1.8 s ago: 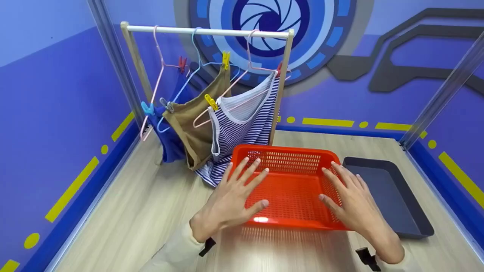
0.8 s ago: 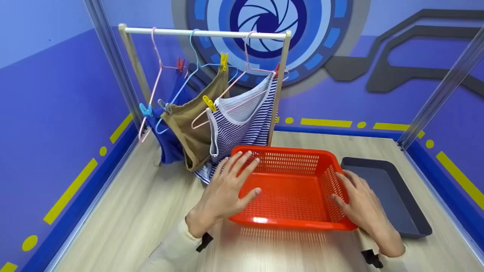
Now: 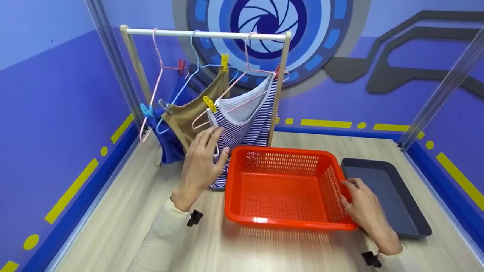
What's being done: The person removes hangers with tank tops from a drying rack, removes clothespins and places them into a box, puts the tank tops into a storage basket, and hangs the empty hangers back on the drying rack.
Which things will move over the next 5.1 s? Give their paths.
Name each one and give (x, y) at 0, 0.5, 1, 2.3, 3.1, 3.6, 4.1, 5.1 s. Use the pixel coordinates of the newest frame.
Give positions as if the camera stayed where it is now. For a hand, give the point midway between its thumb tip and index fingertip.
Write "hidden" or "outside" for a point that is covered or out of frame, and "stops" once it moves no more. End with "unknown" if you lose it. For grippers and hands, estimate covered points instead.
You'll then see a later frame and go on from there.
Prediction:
pink hanger: (241, 87) (241, 87) (241, 87) (236, 87) (230, 83) (229, 84) (228, 91) (236, 100)
navy and white striped tank top: (240, 131) (240, 131) (240, 131) (238, 132) (232, 133) (229, 135) (225, 142) (228, 143)
red clothespin: (276, 73) (276, 73) (276, 73) (271, 70) (269, 64) (271, 67) (269, 72) (283, 79)
yellow clothespin: (209, 104) (209, 104) (209, 104) (208, 108) (198, 107) (193, 112) (186, 124) (187, 135)
left hand: (228, 141) (216, 128) (210, 117) (210, 122) (201, 123) (195, 128) (185, 140) (188, 152)

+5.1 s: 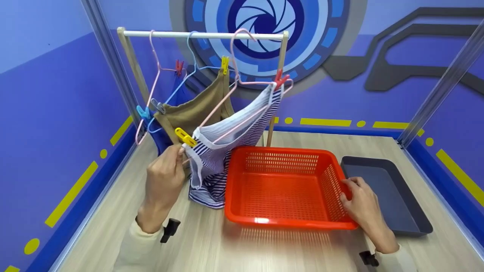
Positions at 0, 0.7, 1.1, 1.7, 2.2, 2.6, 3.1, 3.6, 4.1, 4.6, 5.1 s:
pink hanger: (233, 100) (265, 107) (282, 117) (291, 131) (293, 143) (291, 153) (289, 158) stops
navy and white striped tank top: (226, 144) (244, 146) (256, 152) (263, 160) (263, 168) (261, 172) (258, 173) stops
red clothespin: (281, 79) (315, 89) (333, 101) (340, 120) (338, 140) (334, 150) (329, 158) stops
yellow clothespin: (185, 137) (210, 140) (225, 145) (235, 151) (238, 157) (238, 162) (237, 166) (237, 171) stops
left hand: (187, 154) (210, 157) (225, 159) (234, 164) (236, 168) (236, 172) (236, 177) (234, 179) stops
right hand: (344, 189) (345, 190) (344, 190) (344, 190) (344, 190) (344, 190) (344, 190) (344, 190) (347, 179) (342, 167) (334, 157)

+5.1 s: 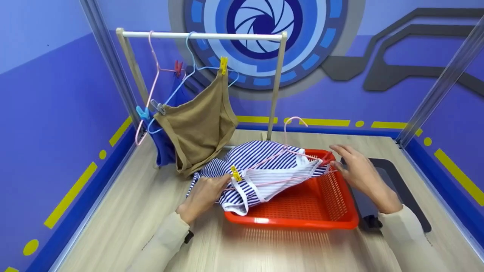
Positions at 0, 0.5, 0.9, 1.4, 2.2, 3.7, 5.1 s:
red clothespin: (327, 159) (327, 159) (327, 160) (327, 162) (351, 155) (373, 190) (367, 196)
right hand: (333, 157) (331, 158) (333, 162) (336, 163) (355, 155) (374, 194) (343, 164)

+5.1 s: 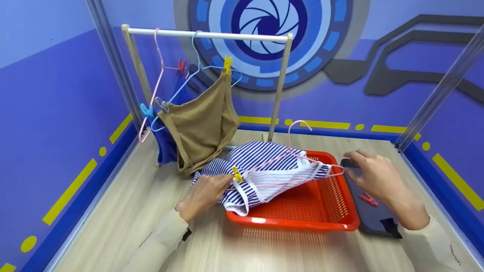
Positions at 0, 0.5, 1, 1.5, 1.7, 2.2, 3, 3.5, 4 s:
yellow clothespin: (237, 175) (237, 175) (237, 175) (236, 174) (235, 173) (239, 179) (241, 175) (269, 160) (316, 148)
right hand: (345, 166) (300, 171) (255, 173) (237, 175) (237, 177) (238, 178) (243, 172) (269, 164) (314, 157)

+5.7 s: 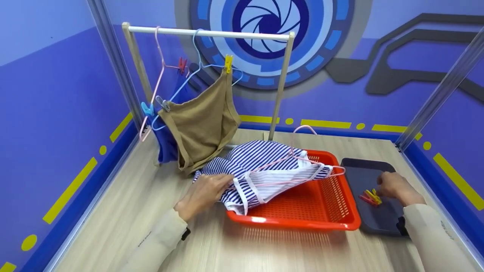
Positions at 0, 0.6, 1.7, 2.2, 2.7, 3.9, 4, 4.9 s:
pink hanger: (290, 165) (289, 165) (289, 166) (289, 166) (289, 167) (282, 161) stops
left hand: (235, 184) (236, 184) (235, 184) (231, 187) (230, 188) (225, 187) stops
right hand: (379, 191) (372, 171) (323, 172) (322, 170) (328, 170) (344, 165) (345, 166) (339, 178)

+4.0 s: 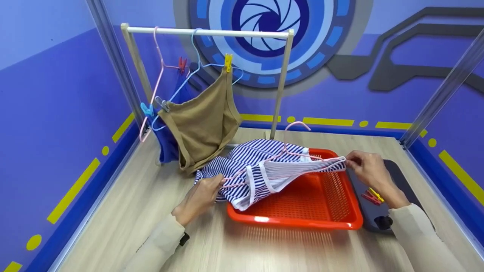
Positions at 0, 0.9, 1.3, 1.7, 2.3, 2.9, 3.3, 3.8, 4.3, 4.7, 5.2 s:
pink hanger: (283, 160) (281, 157) (289, 163) (292, 168) (294, 170) (293, 168) (296, 170) (296, 171) (296, 168) stops
navy and white striped tank top: (265, 172) (263, 170) (259, 170) (259, 171) (259, 171) (259, 171) (260, 170) (259, 170) (257, 171) (253, 171) (251, 171)
left hand: (226, 186) (224, 185) (229, 187) (232, 187) (235, 178) (265, 177) (261, 175) (246, 171) (231, 169) (219, 169) (210, 173)
right hand: (347, 164) (341, 177) (343, 173) (341, 169) (338, 177) (338, 176) (340, 177) (342, 176) (345, 175) (347, 175) (349, 175)

